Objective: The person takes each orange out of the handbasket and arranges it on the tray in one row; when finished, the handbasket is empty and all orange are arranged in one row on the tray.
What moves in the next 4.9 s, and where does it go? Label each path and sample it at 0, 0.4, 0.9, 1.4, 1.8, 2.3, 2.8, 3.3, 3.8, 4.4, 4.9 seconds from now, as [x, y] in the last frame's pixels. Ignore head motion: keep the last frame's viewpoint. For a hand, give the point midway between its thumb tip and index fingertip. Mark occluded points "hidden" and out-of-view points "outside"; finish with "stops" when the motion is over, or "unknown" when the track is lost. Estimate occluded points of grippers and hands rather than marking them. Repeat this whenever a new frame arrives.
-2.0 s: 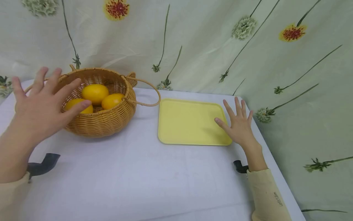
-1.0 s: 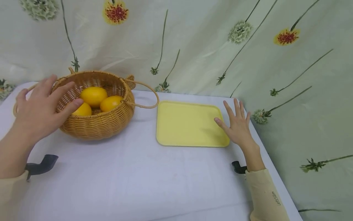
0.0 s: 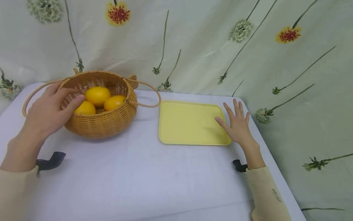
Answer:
left hand: [72, 95] [72, 96] [73, 97] [74, 96] [66, 90] [63, 91] [63, 91] [61, 91] [59, 91] stops

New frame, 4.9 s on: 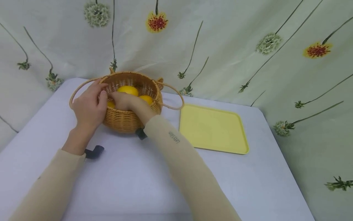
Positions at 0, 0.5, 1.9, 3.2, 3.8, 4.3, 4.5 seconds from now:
yellow-orange citrus fruit: [111, 104] [112, 102] [158, 92] [192, 101] [191, 103] [194, 106] [194, 106]
right hand: [102, 102] [102, 101] [152, 89] [184, 100] [182, 102] [187, 102] [186, 103]

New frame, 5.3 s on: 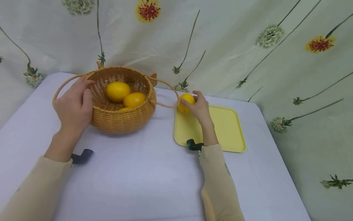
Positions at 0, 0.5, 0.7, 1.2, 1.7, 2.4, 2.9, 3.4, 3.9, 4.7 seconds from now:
yellow-orange citrus fruit: [118, 91] [118, 91] [118, 91] [118, 91] [118, 91] [118, 91] [118, 91] [118, 91] [118, 91] [111, 95]
right hand: [180, 96] [179, 99] [178, 98] [180, 96] [183, 89] [167, 76] [134, 69] [114, 74] [106, 80] [101, 99]

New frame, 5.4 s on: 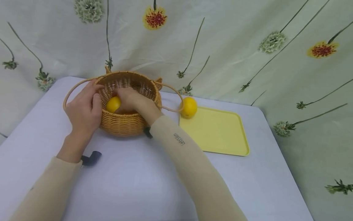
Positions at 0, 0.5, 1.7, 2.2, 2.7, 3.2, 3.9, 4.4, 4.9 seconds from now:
yellow-orange citrus fruit: [114, 104] [113, 100] [141, 91] [161, 100] [191, 99] [206, 103] [206, 109] stops
right hand: [107, 104] [106, 99] [133, 89] [155, 98] [185, 97] [199, 100] [199, 108] stops

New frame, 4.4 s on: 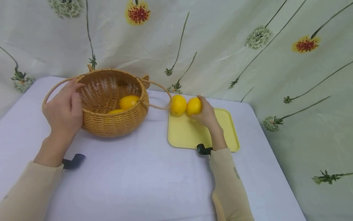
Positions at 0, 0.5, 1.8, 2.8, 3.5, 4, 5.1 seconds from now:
right hand: [187, 105] [188, 106] [188, 99] [190, 96] [186, 95] [155, 83] [100, 106]

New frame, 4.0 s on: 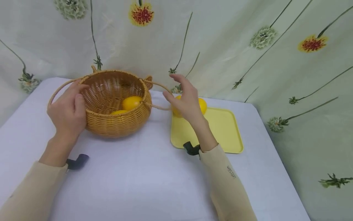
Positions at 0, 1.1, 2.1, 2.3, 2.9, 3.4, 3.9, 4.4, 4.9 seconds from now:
yellow-orange citrus fruit: [120, 113] [120, 113] [109, 111] [106, 111] [114, 95] [143, 91] [167, 97] [199, 95] [215, 97]
right hand: [159, 84] [103, 107] [98, 116] [96, 113] [102, 92] [133, 87] [158, 93] [189, 91] [207, 93]

